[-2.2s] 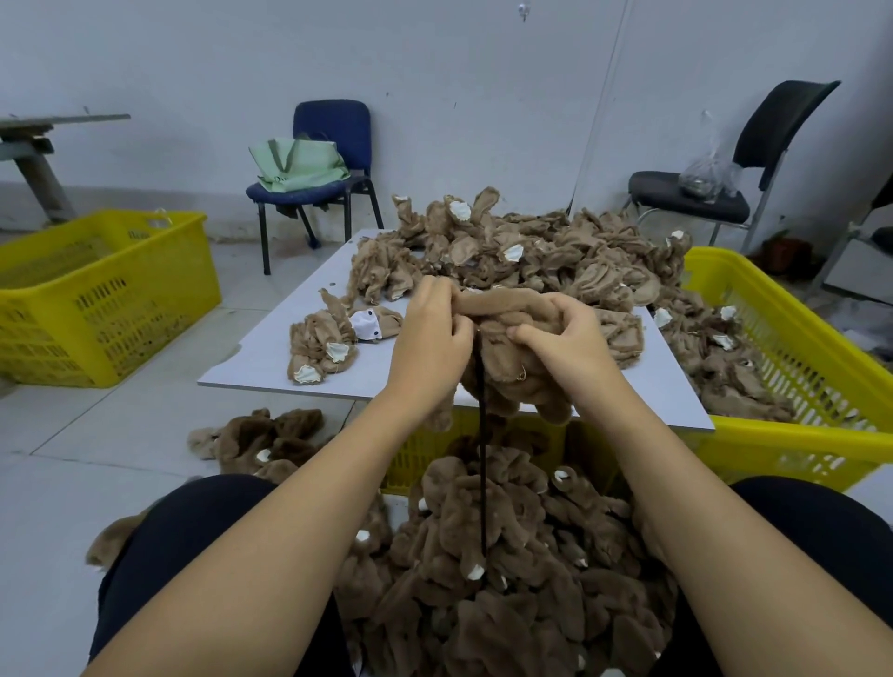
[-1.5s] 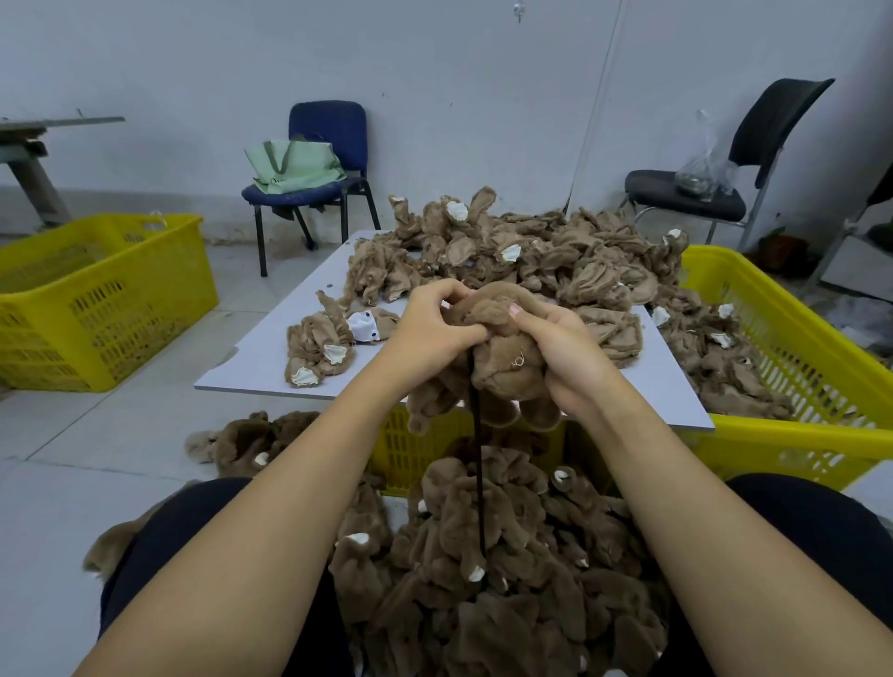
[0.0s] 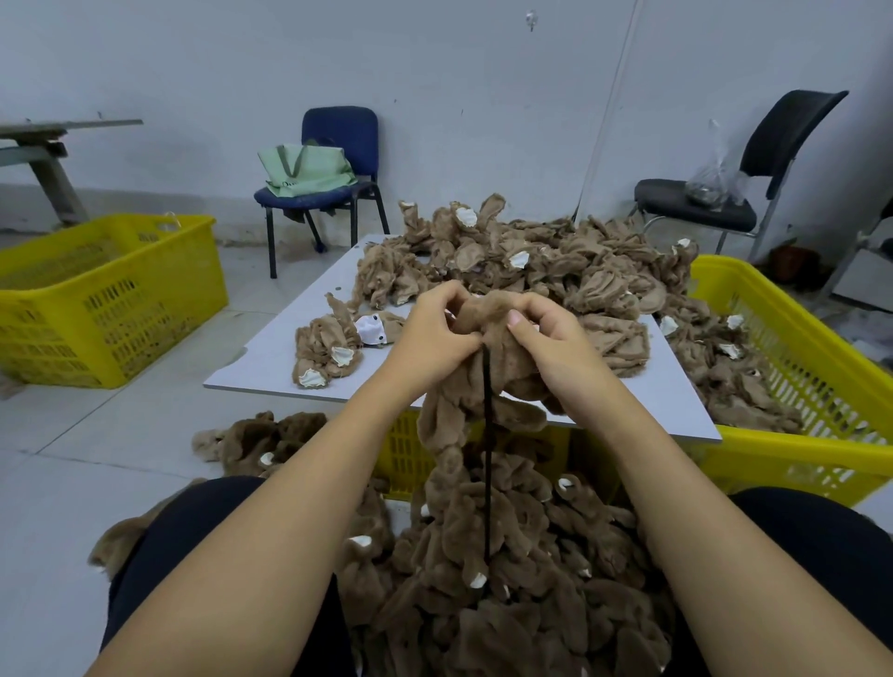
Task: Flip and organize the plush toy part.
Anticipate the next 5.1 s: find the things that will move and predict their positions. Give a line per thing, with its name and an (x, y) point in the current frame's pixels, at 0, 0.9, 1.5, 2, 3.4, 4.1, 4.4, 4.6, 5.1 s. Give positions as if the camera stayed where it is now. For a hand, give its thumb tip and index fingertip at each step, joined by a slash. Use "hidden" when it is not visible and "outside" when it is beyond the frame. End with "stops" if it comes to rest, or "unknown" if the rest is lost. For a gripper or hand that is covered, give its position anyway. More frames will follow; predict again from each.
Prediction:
brown furry plush toy skin: (491, 360) (519, 395) (496, 368) (427, 377) (500, 402) (482, 424) (487, 431) (483, 407) (494, 422)
left hand: (479, 333)/(471, 321) (492, 364)/(503, 378) (473, 379)/(486, 340) (499, 368)/(506, 373) (522, 378)/(521, 401) (506, 355)/(498, 380) (503, 376)/(490, 371) (491, 352)/(491, 375) (518, 387)/(503, 390)
right hand: (509, 310)/(488, 307) (515, 398)/(483, 377) (492, 390)/(473, 363) (486, 416)/(479, 379) (491, 467)/(486, 479) (496, 466)/(496, 477) (486, 471)/(492, 482) (494, 458)/(499, 466) (490, 481)/(495, 491)

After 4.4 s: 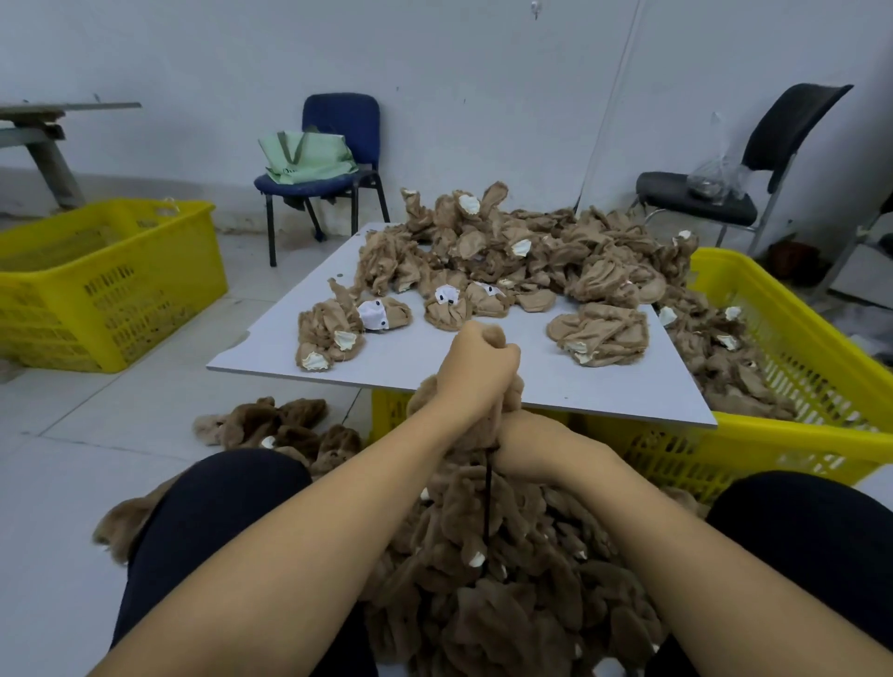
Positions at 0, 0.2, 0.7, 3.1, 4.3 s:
brown furry plush toy skin: (488, 412) (485, 389) (495, 404) (503, 386) (481, 280)
left hand: (506, 358)/(493, 352) (494, 335)/(494, 355) (520, 370)/(505, 373) (498, 375)/(494, 378) (468, 247)/(450, 235)
right hand: (487, 452)/(493, 462) (495, 439)/(499, 446) (491, 461)/(495, 471) (483, 318)/(452, 353) (528, 272)/(540, 260)

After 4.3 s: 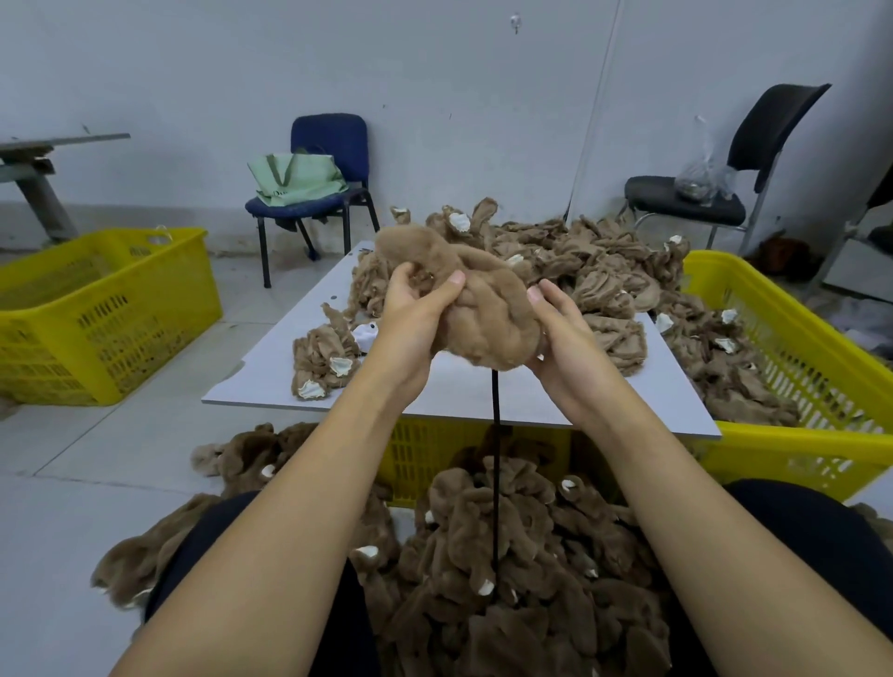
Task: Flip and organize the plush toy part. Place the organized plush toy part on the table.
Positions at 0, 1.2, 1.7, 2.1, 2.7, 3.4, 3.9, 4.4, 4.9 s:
inside-out brown plush toy skin with white patches: hidden (448, 309) (472, 329) (487, 337) (480, 336) (496, 319) (496, 315) (483, 313) (496, 298)
left hand: (459, 273)/(440, 260) (459, 343)/(452, 316) (466, 363)/(469, 359) (479, 350)/(481, 314) (469, 295)/(473, 324) (472, 345)/(483, 306) (448, 324)/(461, 334) (422, 281)/(424, 254) (486, 312)/(470, 306)
right hand: (521, 295)/(532, 280) (460, 336)/(464, 307) (473, 358)/(489, 361) (505, 329)/(503, 335) (494, 340)/(485, 332) (507, 331)/(495, 320) (494, 320)/(483, 323) (511, 320)/(505, 308) (492, 308)/(480, 299)

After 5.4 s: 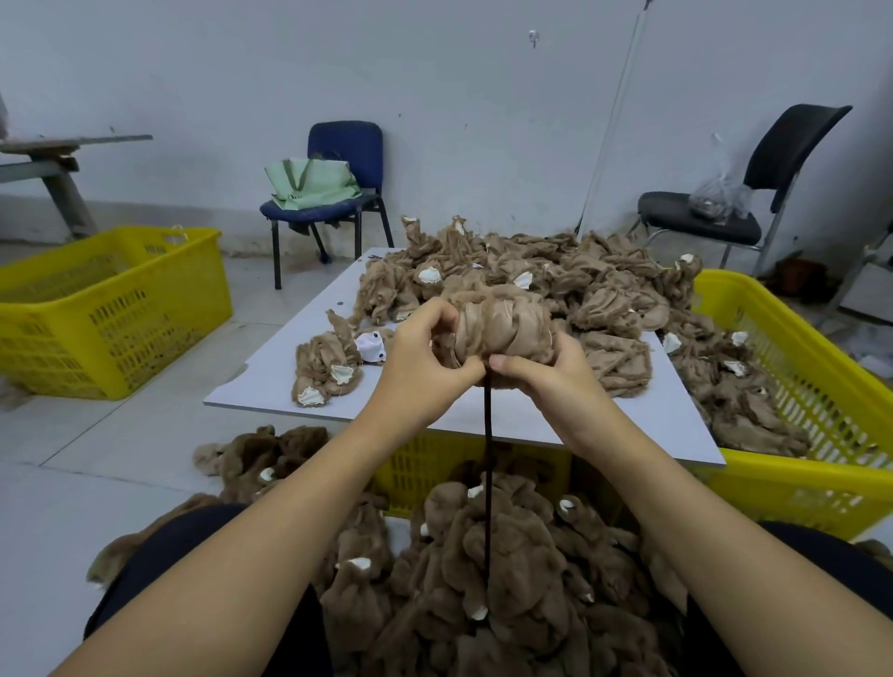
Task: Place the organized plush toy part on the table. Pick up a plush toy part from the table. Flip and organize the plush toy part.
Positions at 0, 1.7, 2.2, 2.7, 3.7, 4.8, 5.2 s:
inside-out brown plush toy skin with white patches: (497, 327) (516, 342) (516, 356) (510, 367) (486, 388) stops
left hand: (473, 357)/(454, 343) (508, 382)/(504, 343) (521, 348)/(500, 309) (514, 380)/(474, 352) (491, 365)/(486, 363) (497, 378)/(491, 382) (487, 363)/(484, 380)
right hand: (489, 356)/(491, 332) (457, 353)/(468, 350) (461, 402)/(452, 406) (483, 473)/(516, 455) (478, 373)/(492, 369) (500, 364)/(484, 375) (478, 361)/(481, 361)

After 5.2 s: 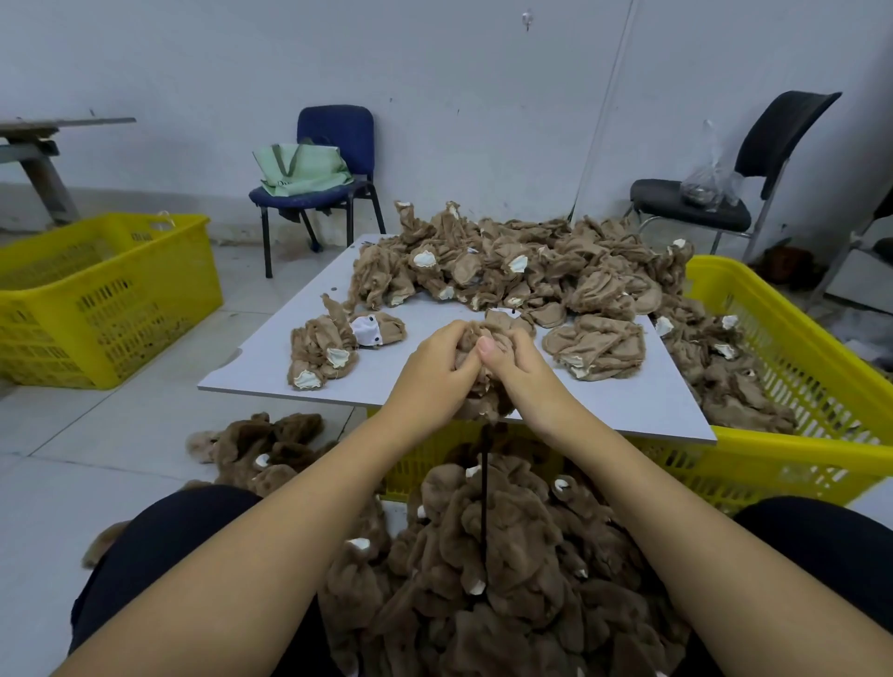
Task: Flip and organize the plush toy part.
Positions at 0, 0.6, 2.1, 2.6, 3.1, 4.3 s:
inside-out brown plush toy skin with white patches: (484, 368) (488, 381) (492, 396) (472, 397) (475, 394) (485, 400)
left hand: (485, 339)/(483, 356) (473, 342)/(492, 347) (459, 419)/(470, 418) unknown
right hand: (477, 337)/(479, 339) (481, 338)/(482, 368) (438, 356)/(441, 350) (427, 380)/(429, 376) (433, 392)/(435, 391) (461, 322)/(464, 320)

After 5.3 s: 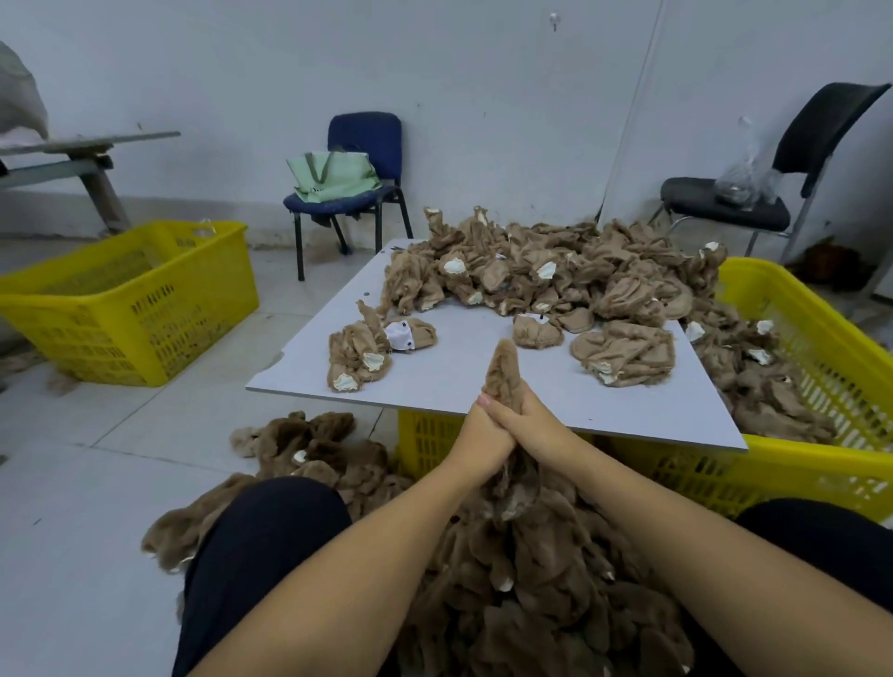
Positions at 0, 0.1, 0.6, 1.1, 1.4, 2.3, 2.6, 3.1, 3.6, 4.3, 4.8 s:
inside-out brown plush toy skin with white patches: (505, 405) (515, 390) (497, 343) (501, 344) (506, 342) (512, 315) (512, 316) (527, 314) (500, 313) (527, 303) (540, 289)
left hand: (468, 430)/(462, 399) (533, 410)/(524, 388) (469, 264)/(480, 319) (478, 270)/(504, 306) (480, 281)/(518, 310) (503, 312)/(511, 304) (509, 311)/(509, 313) (540, 327)/(534, 308) (491, 313)/(475, 322) (530, 312)/(527, 282) (526, 290)/(527, 280)
right hand: (473, 391)/(479, 370) (492, 375)/(494, 367) (518, 333)/(505, 317) (506, 337)/(514, 333) (522, 327)/(534, 327) (535, 311)/(528, 308) (531, 313)/(542, 314) (549, 305)/(554, 307) (505, 328)/(518, 308) (534, 300)/(540, 298) (525, 290)/(506, 285)

